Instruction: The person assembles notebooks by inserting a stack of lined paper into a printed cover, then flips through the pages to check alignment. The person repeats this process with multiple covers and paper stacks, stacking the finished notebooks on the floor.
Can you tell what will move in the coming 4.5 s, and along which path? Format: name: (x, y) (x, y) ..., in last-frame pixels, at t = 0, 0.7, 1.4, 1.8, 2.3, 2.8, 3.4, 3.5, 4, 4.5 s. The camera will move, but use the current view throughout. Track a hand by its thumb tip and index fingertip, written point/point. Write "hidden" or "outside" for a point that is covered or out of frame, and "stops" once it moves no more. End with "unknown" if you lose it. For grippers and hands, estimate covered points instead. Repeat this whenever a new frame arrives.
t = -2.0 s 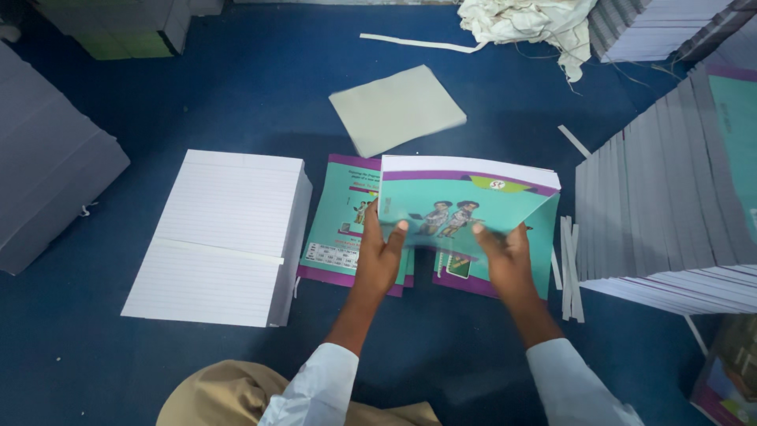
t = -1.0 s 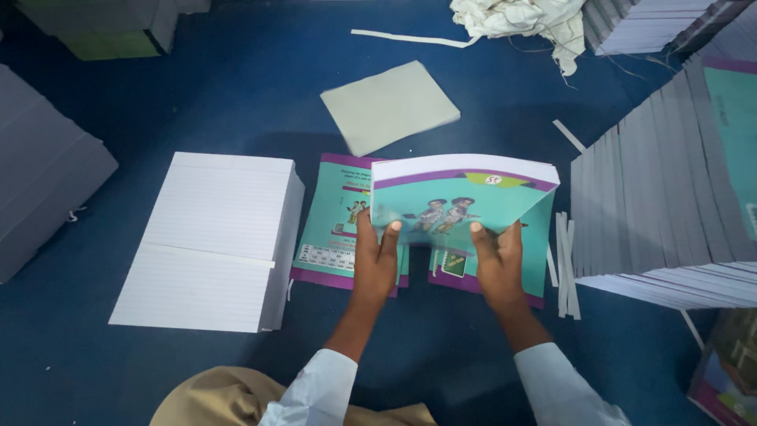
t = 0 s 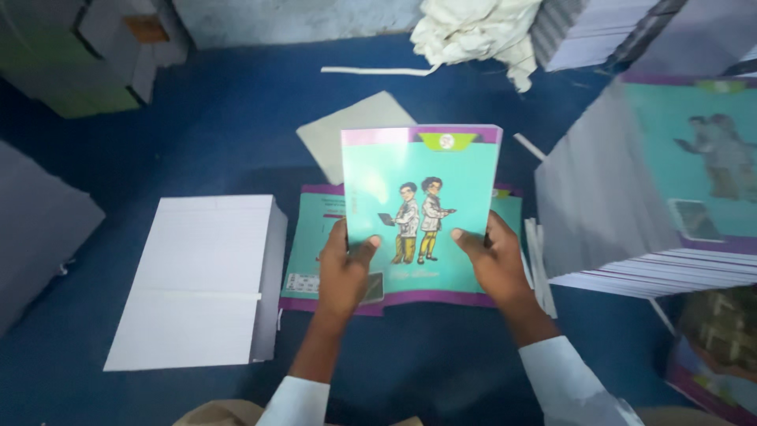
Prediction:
bundle of teal-covered notebooks: (420, 213) (530, 189) (722, 122) (681, 155) (671, 160) stops
left hand: (376, 239)/(366, 219) (447, 188)/(447, 173) (617, 123)/(599, 127) (603, 151)/(587, 153) (591, 158)/(571, 163) (590, 154)/(567, 159) (566, 149)/(548, 155) (569, 147)/(548, 151) (565, 150)/(540, 148) (560, 152)/(542, 149)
right hand: (457, 233)/(457, 212) (548, 179)/(543, 168) (743, 119)/(728, 123) (710, 149)/(703, 151) (689, 156)/(675, 153) (683, 158)/(675, 151) (688, 159)/(680, 155) (686, 157)/(677, 153) (679, 159)/(670, 154) (672, 162)/(686, 163)

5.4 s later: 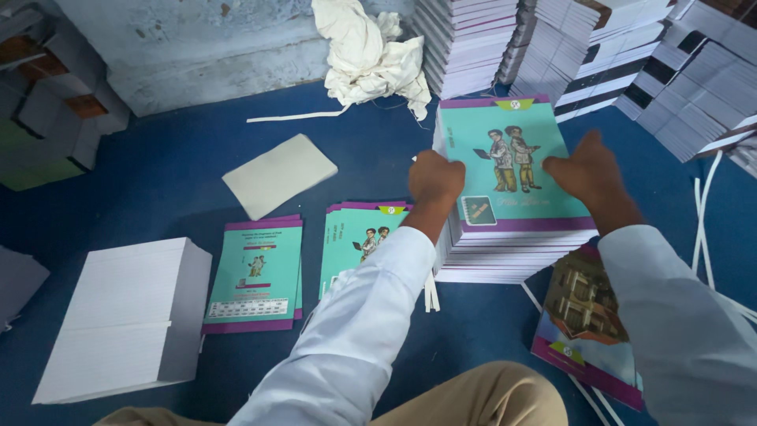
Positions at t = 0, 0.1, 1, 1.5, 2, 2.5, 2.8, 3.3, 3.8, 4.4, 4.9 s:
white paper strip: (115, 327) (115, 327) (115, 327) (115, 327) (115, 327) (115, 327) (115, 327) (115, 327) (115, 327) (122, 329) (207, 310)
left hand: (458, 167)/(445, 168) (458, 167)/(445, 168) (395, 178)/(403, 187) (311, 241)/(318, 247) (303, 298)/(300, 291) (324, 336)/(313, 305) (318, 322)/(312, 305) (277, 290)/(275, 285) (199, 320)/(182, 315) (192, 313)/(188, 318) (238, 274)/(231, 272)
right hand: (537, 159)/(585, 136) (537, 159)/(591, 130) (524, 128)/(548, 96) (410, 205)/(410, 182) (390, 285)/(384, 265) (395, 310)/(397, 286) (398, 317)/(399, 292) (396, 309)/(401, 291) (393, 305)/(396, 285) (390, 302)/(393, 281) (387, 297)/(388, 276)

